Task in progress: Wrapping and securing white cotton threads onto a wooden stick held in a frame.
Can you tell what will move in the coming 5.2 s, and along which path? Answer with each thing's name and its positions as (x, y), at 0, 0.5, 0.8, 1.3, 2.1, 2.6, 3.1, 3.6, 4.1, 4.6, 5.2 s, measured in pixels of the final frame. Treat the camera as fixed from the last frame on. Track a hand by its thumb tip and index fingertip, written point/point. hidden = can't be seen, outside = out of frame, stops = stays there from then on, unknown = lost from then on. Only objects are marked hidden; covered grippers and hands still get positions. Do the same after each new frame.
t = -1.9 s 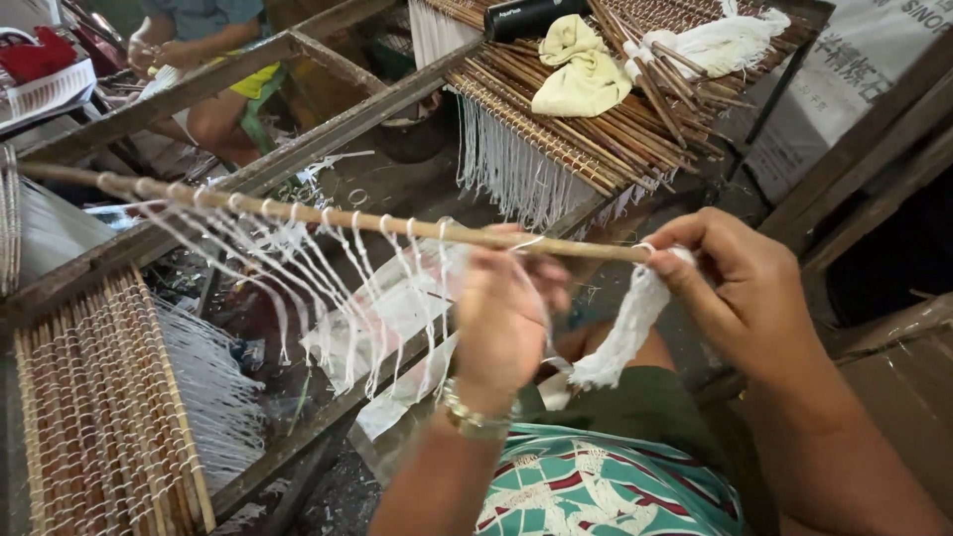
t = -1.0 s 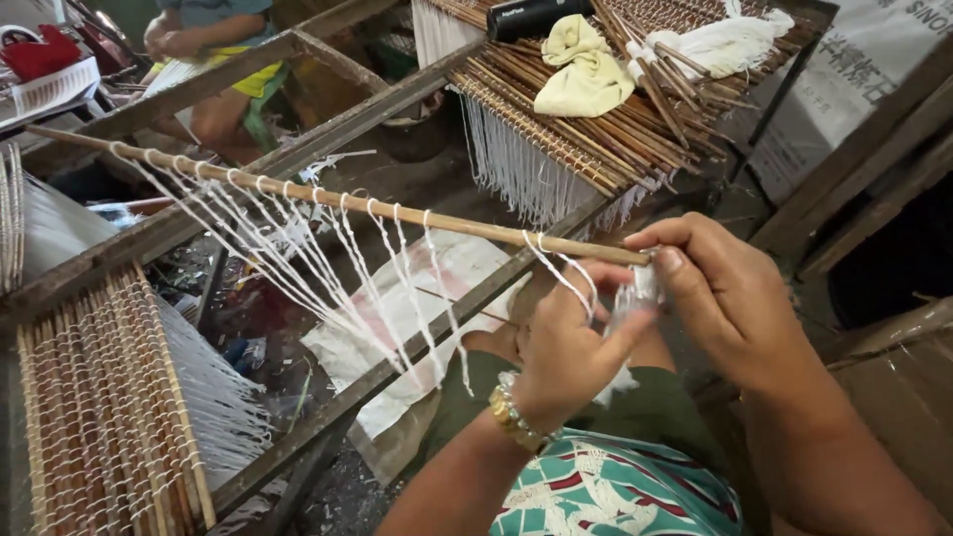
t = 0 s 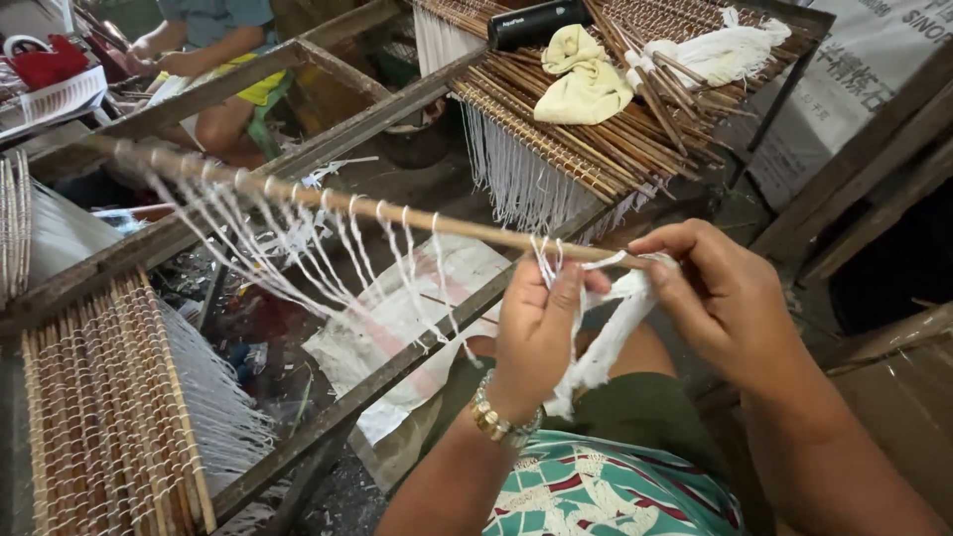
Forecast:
wooden stick with white threads: (365, 207) (342, 219) (352, 210) (338, 206) (368, 209) (406, 114) (411, 176) (404, 169) (367, 159) (350, 199) (339, 196)
bundle of white cotton threads: (614, 331) (631, 340) (623, 332) (608, 323) (605, 339) (648, 254) (632, 290) (641, 299) (625, 272) (602, 312) (595, 300)
left hand: (579, 267)/(590, 263) (581, 275)/(595, 270) (540, 272)/(551, 264) (510, 261)/(518, 294) (464, 256)/(482, 275) (465, 339)/(479, 355) (539, 219)/(547, 167) (529, 206)/(531, 212) (614, 265)/(600, 244) (570, 256)/(577, 238) (558, 260)/(578, 253)
right hand: (657, 266)/(637, 251) (637, 265)/(650, 265) (669, 258)/(640, 243) (625, 263)/(620, 256) (628, 243)/(634, 236) (675, 145)/(683, 137) (654, 195)/(662, 193) (657, 201)/(662, 203) (661, 204)/(631, 199) (633, 237)/(614, 227) (628, 242)/(610, 225)

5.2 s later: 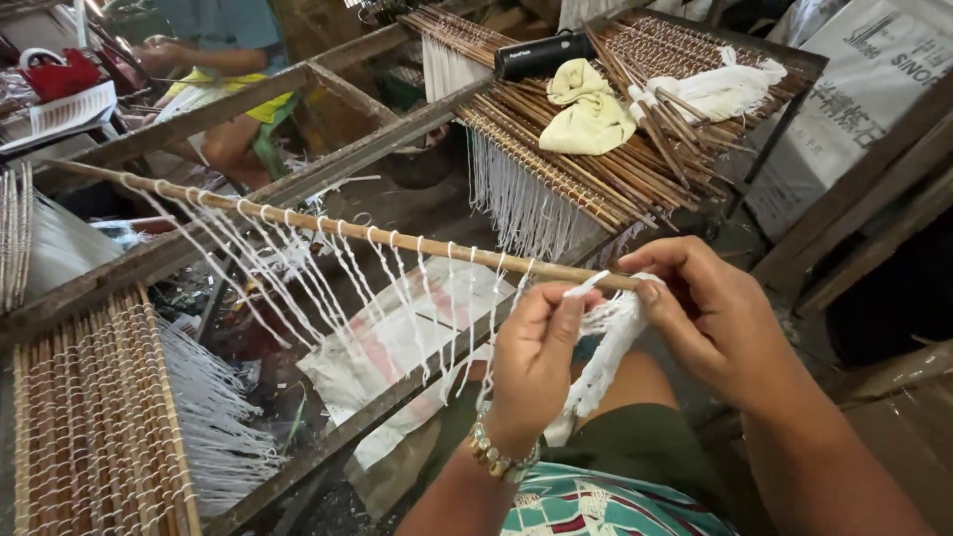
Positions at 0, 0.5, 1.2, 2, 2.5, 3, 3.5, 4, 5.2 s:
wooden stick with white threads: (354, 231) (342, 220) (339, 222) (328, 228) (331, 296) (289, 383) (320, 355) (300, 291) (283, 298)
bundle of white cotton threads: (610, 342) (607, 352) (606, 351) (606, 353) (611, 358) (816, 396) (643, 444) stops
left hand: (574, 301)/(593, 294) (587, 319)/(606, 303) (593, 313)/(606, 298) (576, 303)/(583, 284) (477, 314)/(492, 305) (318, 391)/(330, 367) (435, 359)/(449, 352) (551, 332)/(554, 304) (542, 324)/(556, 309)
right hand: (645, 286)/(626, 267) (649, 282)/(628, 260) (646, 281)/(622, 265) (633, 287)/(619, 258) (702, 314)/(682, 310) (828, 397)/(807, 372) (604, 367)/(587, 350) (572, 320)/(556, 296) (562, 318)/(575, 299)

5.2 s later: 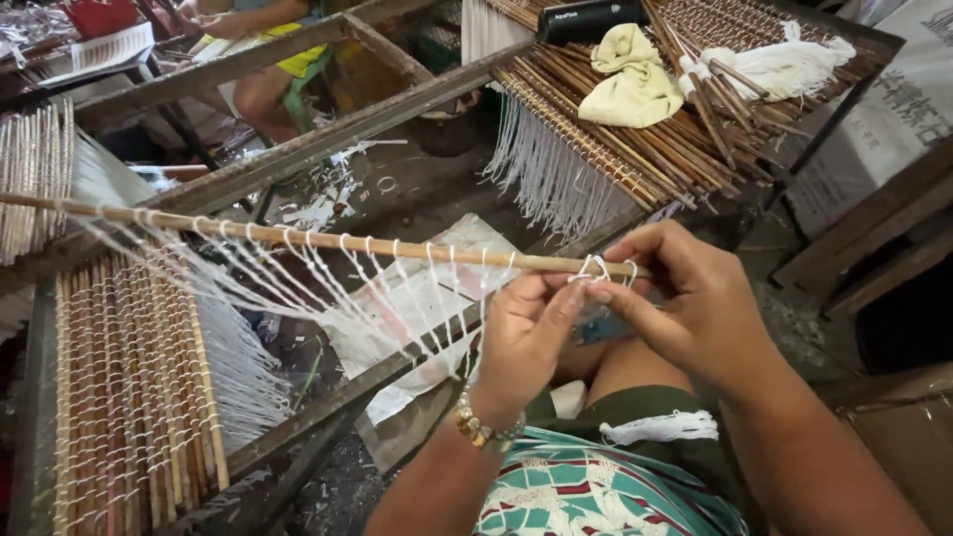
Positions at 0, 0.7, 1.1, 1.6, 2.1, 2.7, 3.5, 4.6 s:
wooden stick with white threads: (320, 240) (294, 233) (352, 173) (405, 66) (333, 213) (263, 316) hidden hidden
bundle of white cotton threads: (661, 429) (661, 429) (661, 429) (661, 429) (661, 429) (661, 429) (661, 429) (629, 394)
left hand: (578, 290)/(593, 277) (535, 282)/(545, 310) (501, 290)/(524, 326) (534, 402)/(541, 412) (508, 429)/(522, 422) (524, 429)/(525, 438) (532, 416)/(535, 411) (586, 401)/(575, 408)
right hand: (601, 285)/(615, 267) (617, 276)/(602, 262) (646, 219)/(600, 205) (537, 62)/(532, 58) (456, 239)/(438, 228) (344, 379)/(323, 355) (545, 313)/(546, 305) (684, 202)/(689, 184)

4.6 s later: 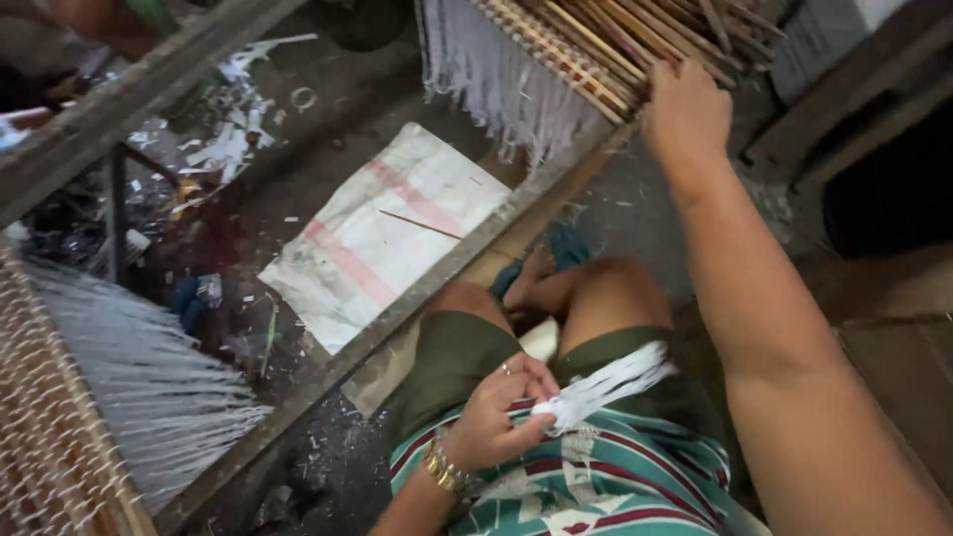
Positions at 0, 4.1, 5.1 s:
bundle of white cotton threads: (603, 387) (474, 440) (502, 414)
pointed wooden stick: hidden (426, 329) (347, 402)
left hand: (553, 410)/(542, 410) (448, 490)/(429, 403) (476, 440)/(477, 390)
right hand: (658, 104)/(663, 78) (571, 310)/(568, 294) (501, 412)/(491, 383)

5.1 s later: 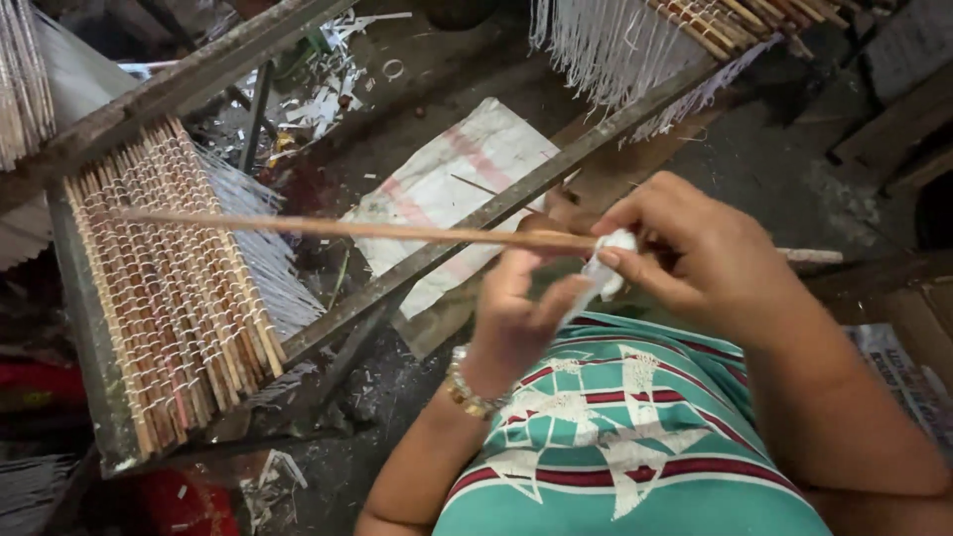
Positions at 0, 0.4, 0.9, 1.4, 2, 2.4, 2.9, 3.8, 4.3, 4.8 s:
bundle of white cotton threads: (603, 268) (577, 275) (591, 284) (583, 284) (588, 284) (597, 290) (614, 275) (680, 237) (718, 184) (765, 118)
pointed wooden stick: (476, 237) (504, 235) (500, 215) (499, 221) (495, 222) (507, 221) (543, 209) (580, 176) (602, 102) (630, 5)
left hand: (582, 277)/(581, 252) (520, 248)/(547, 242) (510, 248)/(522, 238) (548, 252)/(566, 240) (513, 249)/(533, 242) (551, 250)/(577, 248) (533, 240)/(522, 232) (351, 200)/(365, 209) (378, 199)/(411, 222) (629, 137)/(653, 138)
right hand: (608, 255)/(600, 236) (632, 240)/(602, 227) (613, 241)/(620, 229) (598, 237)/(620, 232) (610, 243)/(621, 230) (609, 239)/(620, 220) (631, 225)/(621, 205) (703, 184)/(693, 175) unknown

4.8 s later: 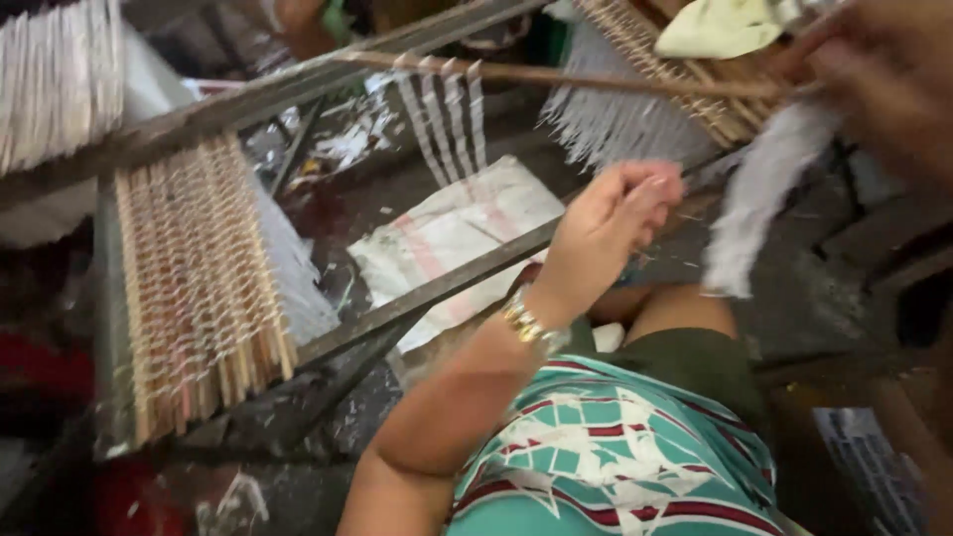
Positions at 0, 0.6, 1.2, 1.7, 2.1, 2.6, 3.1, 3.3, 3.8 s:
bundle of white cotton threads: (762, 191) (635, 253) (630, 254) (624, 261) (639, 260) (640, 262) (614, 270) (613, 261) (674, 230)
pointed wooden stick: (655, 86) (560, 142) (566, 154) (552, 163) (570, 160) (568, 160) (526, 148) (546, 157) (585, 124)
left hand: (650, 187)/(670, 192) (631, 186)/(638, 188) (586, 185)/(604, 189) (628, 216)/(628, 212) (577, 201)/(579, 204) (552, 182)/(545, 177) (502, 159)/(517, 187) (446, 155)/(465, 163) (435, 158)/(461, 189)
right hand: (817, 57)/(788, 58) (674, 167)/(667, 154) (679, 174)/(667, 164) (660, 188)/(656, 171) (660, 187)/(648, 164) (666, 186)/(633, 153) (633, 188)/(607, 158) (643, 188)/(623, 166) (705, 133)/(697, 112)

